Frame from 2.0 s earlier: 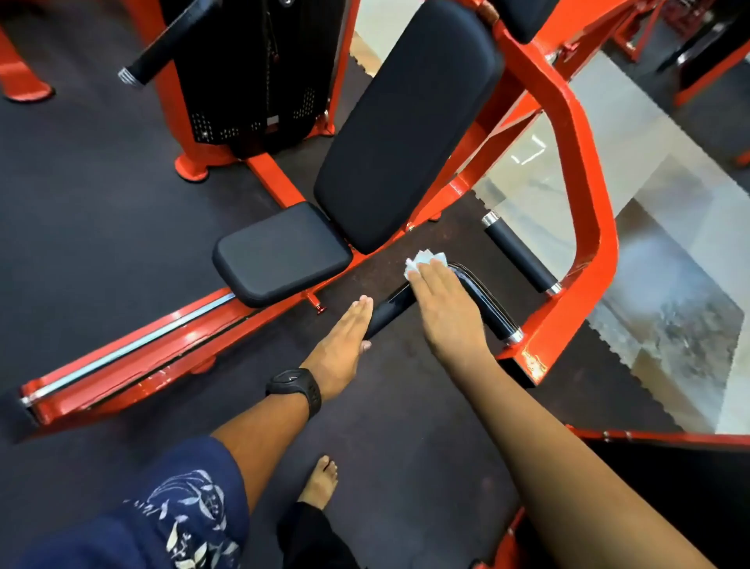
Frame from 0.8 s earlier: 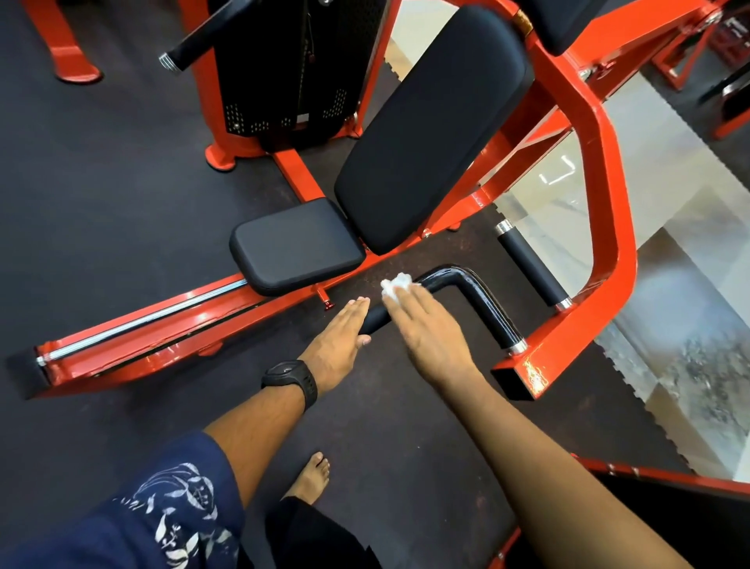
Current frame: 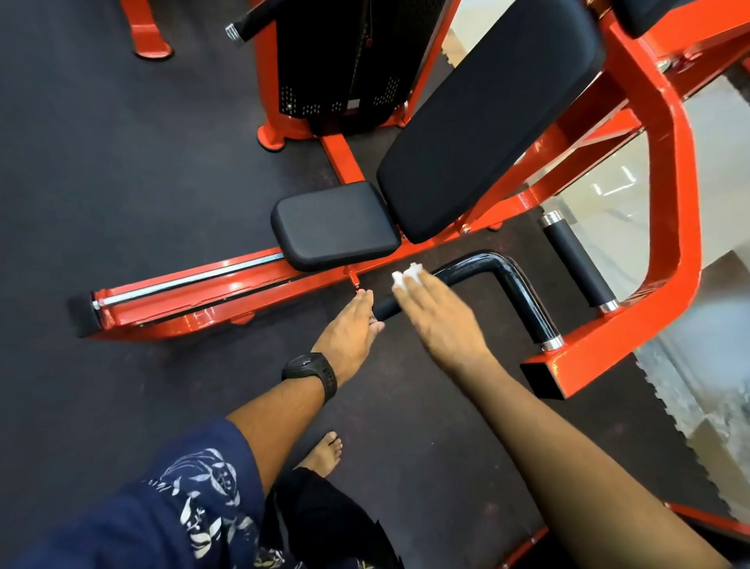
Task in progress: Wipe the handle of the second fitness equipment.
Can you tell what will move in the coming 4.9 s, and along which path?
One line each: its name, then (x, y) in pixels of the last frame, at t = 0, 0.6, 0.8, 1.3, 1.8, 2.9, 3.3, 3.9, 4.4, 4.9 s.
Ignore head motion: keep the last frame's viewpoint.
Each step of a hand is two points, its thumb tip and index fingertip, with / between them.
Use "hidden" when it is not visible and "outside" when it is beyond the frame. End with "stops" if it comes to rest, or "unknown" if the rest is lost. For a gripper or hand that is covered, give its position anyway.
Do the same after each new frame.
white cleaning wipe: (408, 275) (392, 280) (390, 282) (424, 296) (423, 302) (426, 261) (413, 263) (377, 294) (392, 281) (391, 295)
left hand: (380, 321)/(372, 288) (371, 343)/(366, 295) (370, 351)/(366, 296) (353, 353)/(367, 295) (353, 355)/(368, 294) (347, 350)/(370, 295) (347, 351)/(369, 294) (350, 353)/(363, 292) (369, 353)/(362, 296) (364, 326)/(362, 291)
right hand: (424, 308)/(409, 282) (406, 302)/(397, 285) (397, 315)/(387, 291) (417, 307)/(427, 300) (419, 312)/(405, 315) (422, 292)/(417, 272) (434, 287)/(425, 273) (401, 313)/(393, 300) (387, 317)/(383, 304) (400, 315)/(392, 299)

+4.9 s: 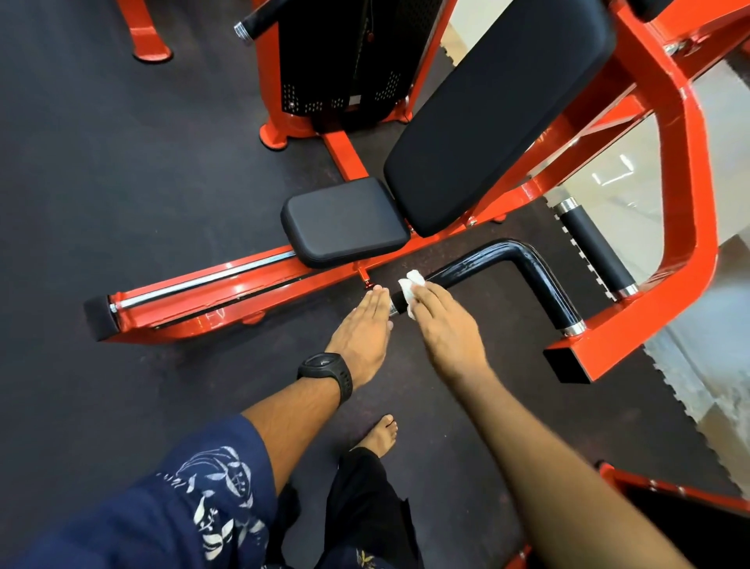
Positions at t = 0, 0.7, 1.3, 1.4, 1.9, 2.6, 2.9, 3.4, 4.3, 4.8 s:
white cleaning wipe: (411, 286) (404, 316) (435, 261) (429, 263) (449, 252) (480, 237) (494, 229) (444, 286) (449, 287) (467, 275)
left hand: (385, 319)/(381, 284) (365, 336)/(380, 284) (366, 331)/(382, 284) (366, 333)/(382, 285) (368, 332)/(382, 285) (368, 331)/(384, 286) (372, 329)/(384, 284) (371, 328)/(384, 284) (407, 321)/(406, 270) (418, 318)/(416, 266)
right hand: (422, 306)/(413, 291) (411, 311)/(415, 301) (435, 284)/(432, 277) (418, 309)/(416, 302) (445, 270)/(440, 273) (436, 268)/(434, 262) (492, 256)/(484, 259) (435, 301)/(442, 286) (456, 281)/(469, 273) (482, 272)/(480, 263)

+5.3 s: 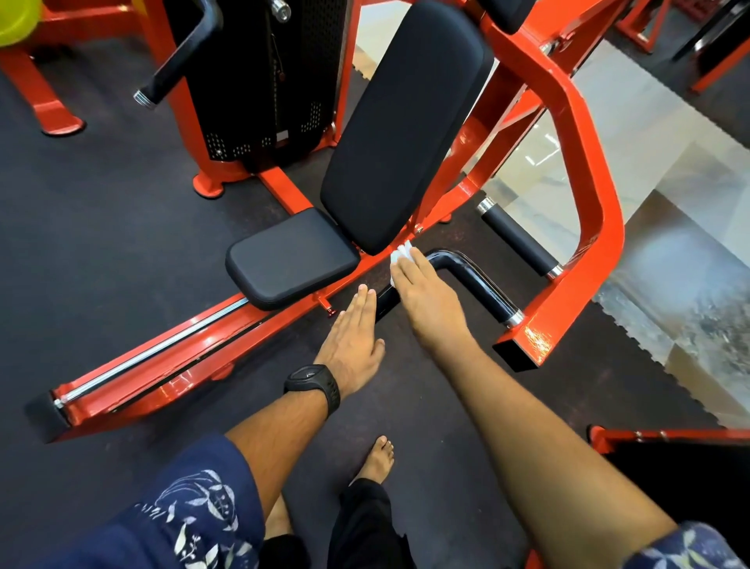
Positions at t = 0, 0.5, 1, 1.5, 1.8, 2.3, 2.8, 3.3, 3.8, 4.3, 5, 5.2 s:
white cleaning wipe: (401, 255) (452, 239) (473, 241) (497, 243) (512, 244) (507, 199) (509, 203) (539, 233) (554, 239) (571, 247) (513, 204) (505, 201)
left hand: (379, 337)/(368, 286) (390, 327)/(384, 277) (405, 317)/(399, 267) (420, 306)/(419, 256) (450, 277)/(453, 231) (476, 226)/(483, 188) (478, 214)/(493, 193) (482, 209)/(494, 197) (485, 207)/(494, 202) (484, 206)/(493, 201) (483, 207)/(493, 205) (482, 206)/(498, 197)
right hand: (407, 286)/(398, 260) (450, 275)/(449, 247) (491, 283)/(489, 277) (495, 287)/(485, 263) (520, 256)/(514, 243) (513, 224)/(507, 205) (507, 233)/(515, 210) (534, 254)/(541, 238) (499, 218)/(499, 211) (542, 256)/(546, 244) (491, 222)/(502, 204) (503, 213)/(506, 204)

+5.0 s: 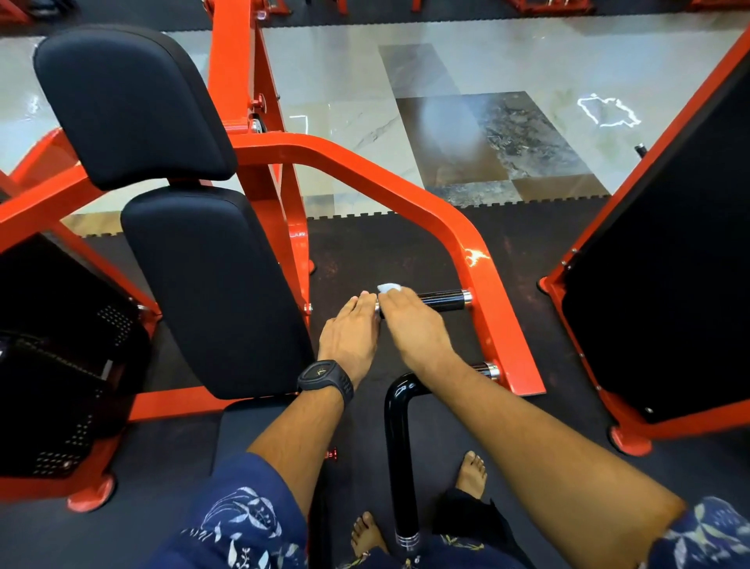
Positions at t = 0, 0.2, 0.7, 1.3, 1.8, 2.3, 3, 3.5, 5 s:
white cleaning wipe: (389, 289) (381, 293) (437, 282) (428, 314) (388, 323) (391, 278) (382, 286) hidden (400, 318)
right hand: (391, 319)/(381, 296) (392, 304)/(384, 293) (435, 306)/(429, 292) (434, 306)/(444, 302) (405, 323)/(402, 308) (385, 296)/(386, 270) (392, 321)/(380, 293) (439, 296)/(431, 285) (396, 325)/(391, 312)

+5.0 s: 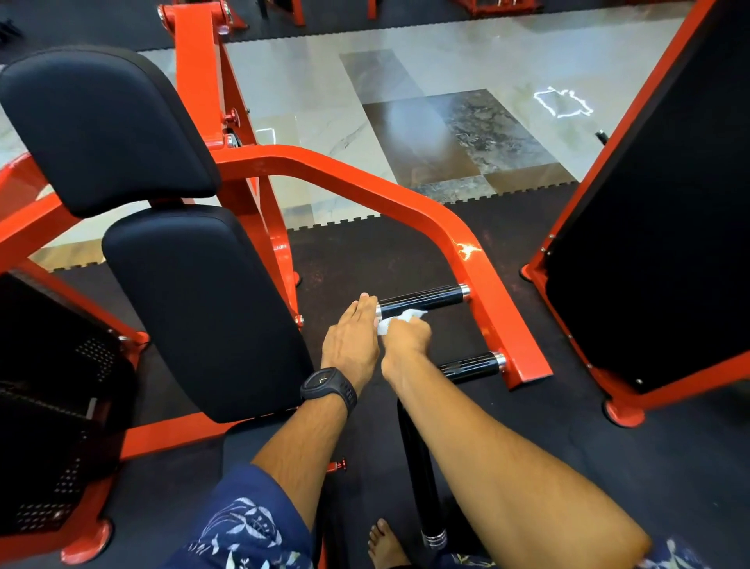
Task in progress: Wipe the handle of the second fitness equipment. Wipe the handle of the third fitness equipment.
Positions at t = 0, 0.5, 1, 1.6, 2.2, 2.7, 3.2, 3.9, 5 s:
white cleaning wipe: (402, 318) (395, 320) (382, 292) (375, 298) (420, 283) (401, 295) (658, 281) hidden hidden
left hand: (367, 317)/(368, 291) (367, 320)/(367, 293) (376, 319)/(372, 296) (366, 325)/(364, 290) (368, 317)/(369, 293) (384, 292)/(391, 280) (649, 275)/(647, 261) unknown
right hand: (398, 325)/(393, 313) (394, 327)/(396, 315) (382, 313)/(377, 298) (395, 316)/(384, 296) (428, 311)/(426, 281) (401, 287)/(402, 287) (660, 270)/(664, 251) unknown

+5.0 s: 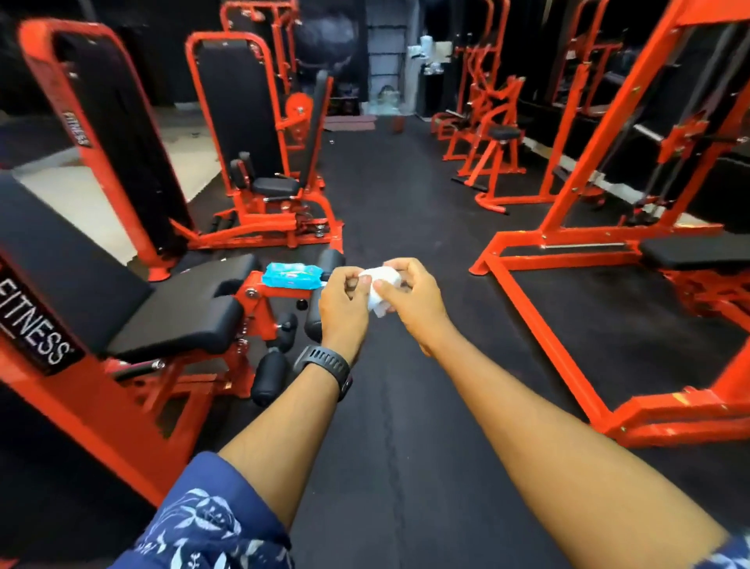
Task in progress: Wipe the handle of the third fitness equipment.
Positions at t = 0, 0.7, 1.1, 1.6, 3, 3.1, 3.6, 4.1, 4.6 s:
white cleaning wipe: (380, 285) (222, 257) (173, 277) (144, 315) (114, 370) (107, 379) (114, 371) (109, 370) (115, 375)
left hand: (363, 279)/(364, 278) (208, 260)/(209, 258) (160, 283)/(161, 280) (121, 334)/(121, 331) (90, 413)/(99, 379) stops
right hand: (377, 283)/(383, 271) (221, 252)/(217, 250) (177, 274)/(168, 275) (153, 308)/(136, 311) (117, 379)/(113, 371) (110, 373)/(114, 376) (120, 379)/(109, 373) (119, 373)/(109, 371) (116, 369)/(121, 378)

